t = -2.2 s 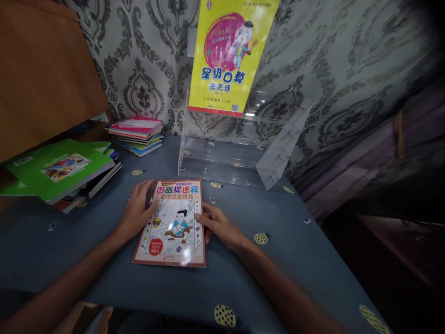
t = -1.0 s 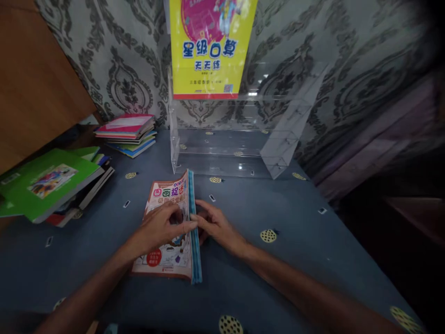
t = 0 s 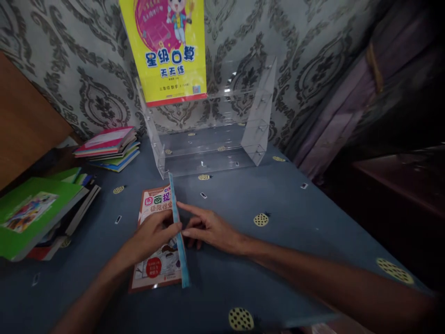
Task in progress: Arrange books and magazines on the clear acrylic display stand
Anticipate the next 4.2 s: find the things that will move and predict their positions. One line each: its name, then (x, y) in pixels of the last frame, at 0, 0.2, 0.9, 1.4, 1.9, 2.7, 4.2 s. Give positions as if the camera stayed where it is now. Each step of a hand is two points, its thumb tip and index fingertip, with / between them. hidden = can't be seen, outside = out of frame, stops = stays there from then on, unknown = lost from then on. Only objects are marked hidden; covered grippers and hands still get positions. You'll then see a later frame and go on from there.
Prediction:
orange-bordered puzzle book: (162, 236) (158, 236) (167, 232) (168, 229) (166, 226) (165, 218) (167, 186)
left hand: (186, 223)/(183, 229) (180, 224)/(179, 230) (171, 223)/(175, 228) (166, 214)/(168, 215) (144, 200)/(137, 192) (147, 210)/(146, 198) (145, 203)/(151, 179)
right hand: (181, 235)/(173, 203) (181, 237)/(174, 203) (187, 216)/(176, 209) (184, 223)/(180, 214) (187, 218)/(180, 206) (191, 212)/(186, 203) (195, 193)/(189, 185)

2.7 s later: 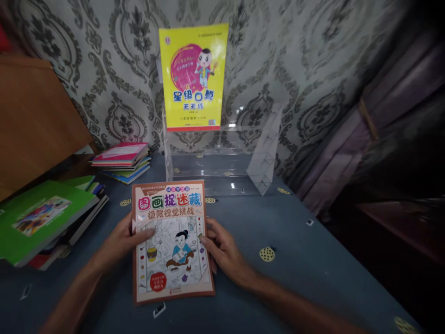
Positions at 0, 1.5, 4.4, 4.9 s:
orange-bordered puzzle book: (171, 239) (177, 206) (191, 85) (191, 86)
left hand: (157, 228)/(154, 215) (155, 221)/(162, 196) (170, 90)/(167, 76) (172, 93)/(165, 88)
right hand: (198, 236)/(193, 225) (205, 217)/(198, 207) (219, 89)/(215, 89) (217, 90)/(213, 91)

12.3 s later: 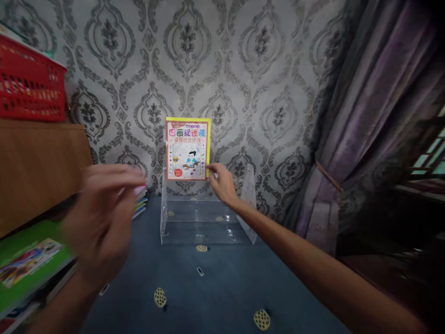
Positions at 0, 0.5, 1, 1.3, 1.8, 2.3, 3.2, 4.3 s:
green illustrated storybook: (29, 260) (29, 260) (29, 260) (21, 258) (22, 259) (37, 264) (72, 275) (122, 329)
right hand: (210, 173)/(204, 169) (162, 275)/(146, 277) (152, 279)/(144, 286) (153, 281)/(144, 287) (156, 283)/(144, 285) (155, 283)/(144, 287) (147, 276)/(139, 279) (165, 288)/(173, 261)

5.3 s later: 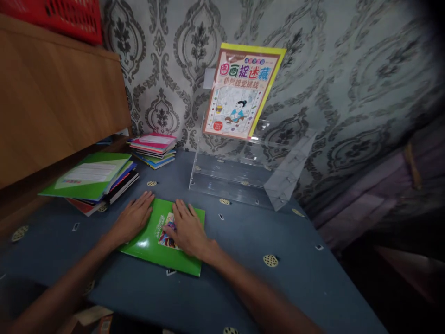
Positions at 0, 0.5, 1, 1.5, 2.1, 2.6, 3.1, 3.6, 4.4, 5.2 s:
green illustrated storybook: (164, 235) (163, 233) (161, 233) (162, 234) (163, 226) (182, 222) (186, 240) (183, 250) (181, 251) (185, 248)
left hand: (150, 209)/(155, 197) (163, 217)/(166, 205) (166, 235)/(167, 215) (156, 264)/(166, 226) (152, 253)/(161, 239) (159, 222)/(158, 230) (166, 217)/(161, 229) (163, 218)/(164, 209) (160, 219)/(160, 205) (208, 280)/(222, 266)
right hand: (159, 225)/(169, 205) (183, 227)/(189, 208) (183, 226)/(189, 208) (186, 234)/(190, 214) (198, 234)/(192, 222) (212, 228)/(212, 208) (217, 225)/(210, 236) (202, 224)/(201, 233) (187, 218)/(187, 204) (208, 202)/(200, 195)

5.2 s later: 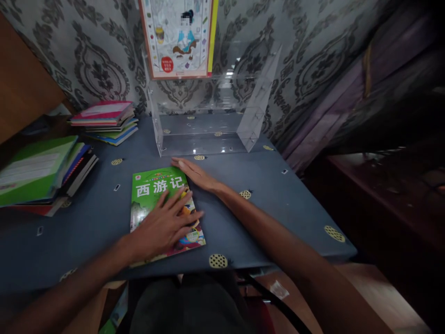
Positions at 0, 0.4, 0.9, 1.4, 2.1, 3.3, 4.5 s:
left hand: (191, 229)/(202, 214) (175, 219)/(190, 210) (141, 173)/(147, 168) (141, 173)/(147, 169) (140, 174)/(147, 170) (130, 191)/(128, 181) (140, 181)/(141, 171)
right hand: (177, 162)/(169, 158) (171, 176)/(167, 165) (127, 201)/(139, 178) (116, 262)/(123, 223) (168, 239)/(170, 206) (166, 185)/(171, 169) (174, 178)/(166, 169)

